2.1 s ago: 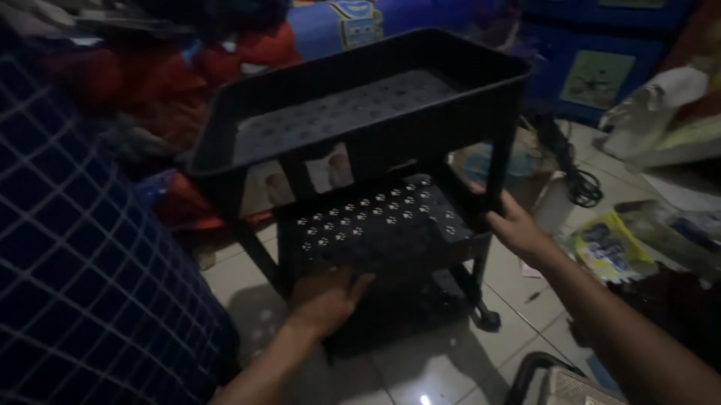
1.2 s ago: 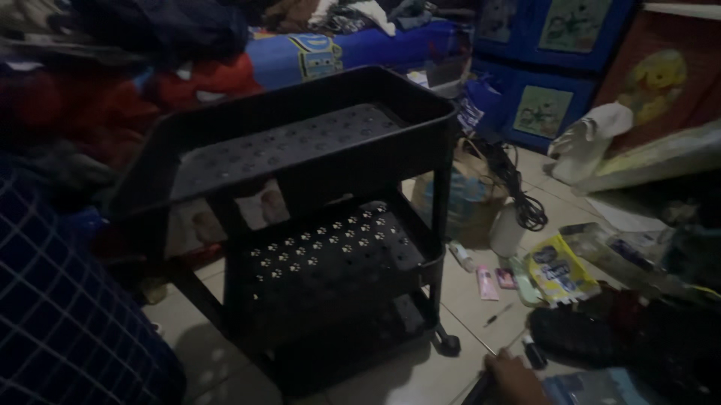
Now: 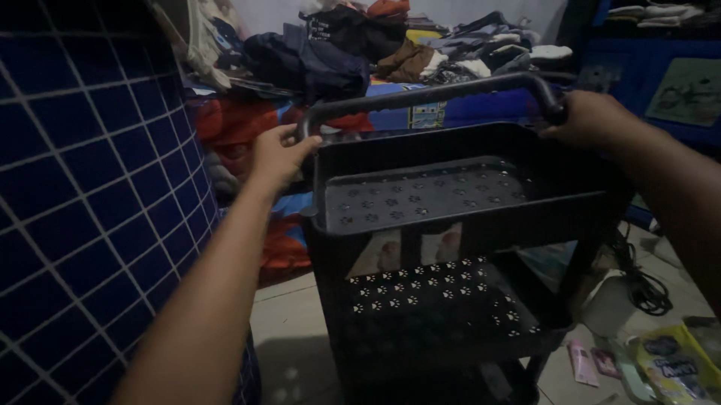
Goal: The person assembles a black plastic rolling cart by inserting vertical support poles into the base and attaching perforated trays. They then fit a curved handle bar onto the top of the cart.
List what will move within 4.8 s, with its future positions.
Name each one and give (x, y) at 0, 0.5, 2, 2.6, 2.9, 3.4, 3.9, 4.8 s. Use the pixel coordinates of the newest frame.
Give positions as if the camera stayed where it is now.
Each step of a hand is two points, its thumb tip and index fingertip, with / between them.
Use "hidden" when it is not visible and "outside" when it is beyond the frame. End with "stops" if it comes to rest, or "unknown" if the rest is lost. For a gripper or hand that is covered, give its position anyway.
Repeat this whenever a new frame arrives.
black plastic rolling cart: (445, 259) (455, 262) (451, 263) (450, 266) (463, 281) (450, 261) (447, 256) (468, 248)
curved black handle bar: (428, 94) (407, 84) (410, 90) (413, 90) (420, 99) (418, 85) (427, 76) (448, 69)
left hand: (317, 140)/(309, 128) (311, 107)/(307, 103) (309, 136)/(303, 123) (310, 139)/(304, 125) (275, 26)/(246, 5) (338, 122)/(302, 94) (354, 186)/(340, 230) (465, 207)/(430, 202)
right hand: (545, 134)/(561, 119) (528, 130)/(537, 116) (523, 117)/(538, 125) (502, 126)/(549, 80) (513, 131)/(539, 89) (513, 127)/(538, 88) (492, 230)/(516, 182) (446, 279)/(475, 211)

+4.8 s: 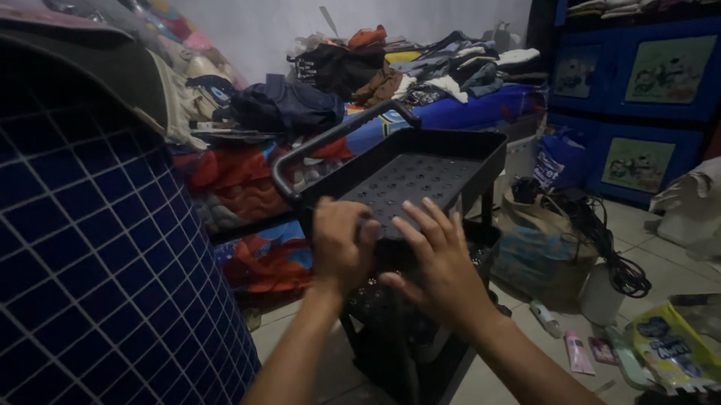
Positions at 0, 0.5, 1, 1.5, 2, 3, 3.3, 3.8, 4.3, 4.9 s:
black plastic rolling cart: (411, 253) (414, 249) (423, 241) (424, 243) (421, 240) (417, 238) (420, 236) stops
curved black handle bar: (336, 133) (328, 146) (344, 146) (342, 163) (338, 162) (338, 158) (341, 158) (343, 157) (341, 160) (349, 156)
left hand: (375, 223)/(365, 219) (418, 240)/(402, 206) (392, 229)/(366, 203) (391, 234)/(396, 220) (388, 232)/(393, 226) (382, 228)/(390, 214) (395, 230)/(390, 214) (401, 228)/(399, 220) (400, 227)/(398, 223) (407, 215)/(405, 218)
right hand: (387, 279)/(401, 224) (491, 252)/(481, 216) (489, 235)/(491, 207) (403, 251)/(407, 221) (398, 241)/(407, 226) (400, 242)/(408, 215) (403, 237)/(411, 214) (404, 235)/(413, 216) (406, 235)/(413, 218) (409, 220)/(422, 199)

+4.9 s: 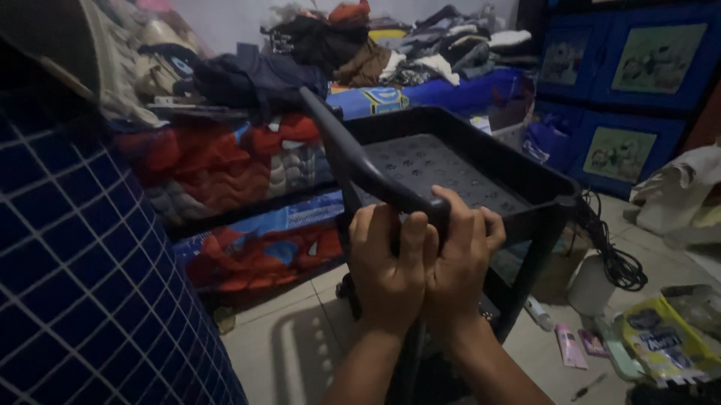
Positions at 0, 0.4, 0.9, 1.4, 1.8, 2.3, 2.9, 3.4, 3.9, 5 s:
black plastic rolling cart: (439, 242) (437, 244) (420, 249) (414, 252) (441, 267) (437, 268) (412, 269) (406, 266) (399, 264) (401, 263)
curved black handle bar: (341, 137) (335, 133) (385, 139) (398, 140) (504, 138) (519, 136) (511, 140) (512, 141) (506, 140) (408, 144)
left hand: (423, 216)/(413, 217) (371, 218)/(387, 203) (432, 245)/(392, 197) (393, 212)/(353, 172) (428, 253)/(400, 217) (372, 209)/(365, 170) (415, 207)/(403, 192) (429, 202)/(416, 179) (429, 201)/(418, 184) (343, 135)/(349, 127)
right hand: (420, 221)/(434, 193) (406, 278)/(462, 193) (491, 276)/(524, 172) (431, 280)/(453, 229) (579, 213)/(592, 192) (503, 236)/(524, 180) (441, 245)/(461, 186) (444, 200)/(448, 191) (437, 192)/(446, 191) (460, 168)/(457, 141)

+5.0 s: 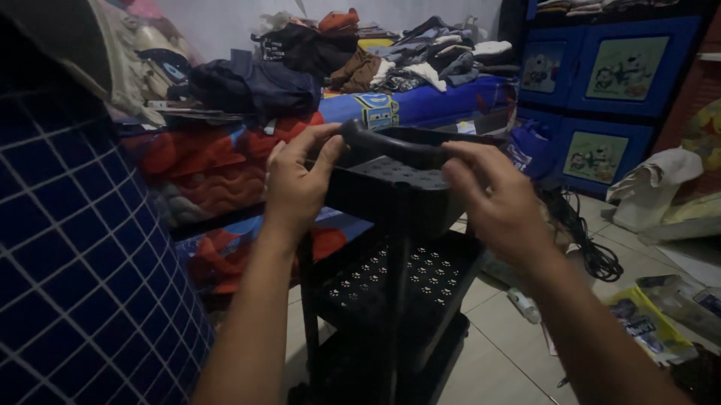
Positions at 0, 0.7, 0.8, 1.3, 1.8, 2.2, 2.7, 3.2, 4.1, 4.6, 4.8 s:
black plastic rolling cart: (394, 256) (393, 259) (394, 259) (418, 259) (412, 250) (417, 252) (438, 243) (444, 245) (476, 237) (480, 241) (494, 241)
curved black handle bar: (400, 147) (375, 163) (382, 160) (389, 162) (379, 158) (386, 162) (390, 167) (398, 166) (415, 171) (420, 171) (427, 166)
left hand: (340, 139)/(345, 131) (286, 155)/(293, 150) (303, 159)/(306, 153) (354, 184)/(339, 178) (497, 240)/(475, 204) (538, 185)/(496, 188) (543, 173)/(501, 179) (557, 176)/(519, 173) (569, 174)/(526, 180) (574, 169)/(528, 180) (583, 177)/(546, 157)
right hand: (447, 168)/(444, 145) (437, 208)/(440, 212) (464, 196)/(464, 206) (515, 222)/(515, 213) (481, 236)/(475, 229) (472, 217)/(466, 231) (466, 239)/(468, 246) (473, 227)/(467, 240) (477, 247)/(484, 250) (478, 239)/(474, 251) (490, 230)/(479, 240)

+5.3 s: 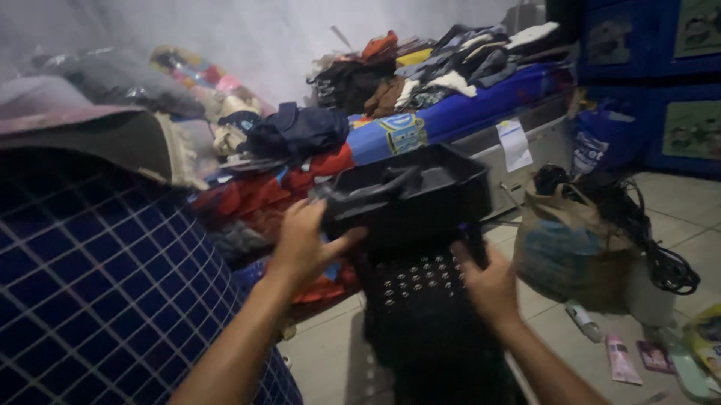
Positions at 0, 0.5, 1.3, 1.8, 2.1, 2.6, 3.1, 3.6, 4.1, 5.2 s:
black plastic rolling cart: (419, 264) (448, 265) (452, 263) (435, 277) (435, 279) (431, 274) (428, 274) (433, 277) (421, 276) (364, 263)
curved black handle bar: (377, 191) (431, 172) (439, 173) (436, 177) (439, 177) (447, 170) (443, 168) (433, 176) (404, 168) (323, 190)
left hand: (361, 235)/(343, 213) (428, 212)/(401, 210) (435, 204)/(418, 216) (433, 207)/(421, 215) (431, 204)/(418, 210) (431, 194)/(418, 199) (426, 195)/(415, 200) (406, 230)/(381, 218) (391, 228)/(383, 212) (372, 286)/(359, 262)
right hand: (454, 245)/(461, 259) (395, 273)/(406, 260) (399, 257)/(403, 272) (400, 267)/(417, 284) (403, 276)/(419, 288) (399, 271)/(415, 288) (406, 285)/(429, 297) (418, 287)/(421, 306) (503, 246)/(511, 268) (446, 308)/(465, 283)

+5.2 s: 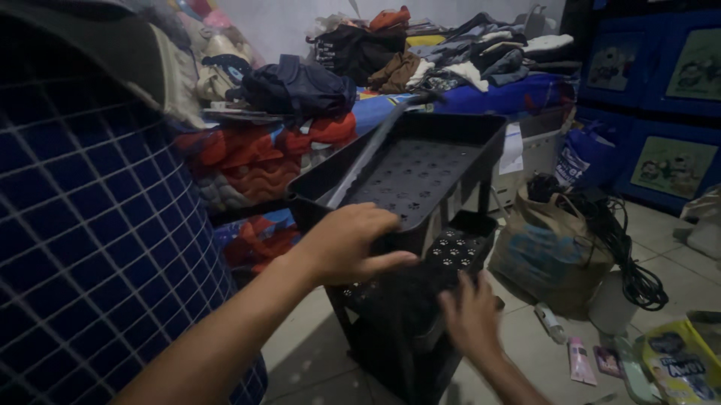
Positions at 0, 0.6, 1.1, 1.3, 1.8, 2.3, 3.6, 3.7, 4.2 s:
black plastic rolling cart: (403, 236) (411, 230) (406, 239) (395, 240) (387, 242) (386, 243) (381, 240) (383, 241) (387, 239)
curved black handle bar: (370, 149) (364, 153) (348, 161) (343, 161) (338, 163) (337, 165) (338, 164) (339, 164) (345, 161)
left hand: (412, 262)/(395, 235) (507, 221)/(481, 214) (503, 217)/(478, 218) (495, 224)/(466, 225) (486, 230)/(455, 231) (480, 230)/(454, 230) (469, 224)/(439, 227) stops
right hand: (443, 295)/(464, 272) (483, 276)/(482, 251) (450, 245)/(449, 249) (440, 250)/(443, 265) (424, 265)/(425, 269) (432, 260)/(430, 276) (415, 281)/(415, 281) (415, 279)/(418, 280) (423, 266)/(421, 270)

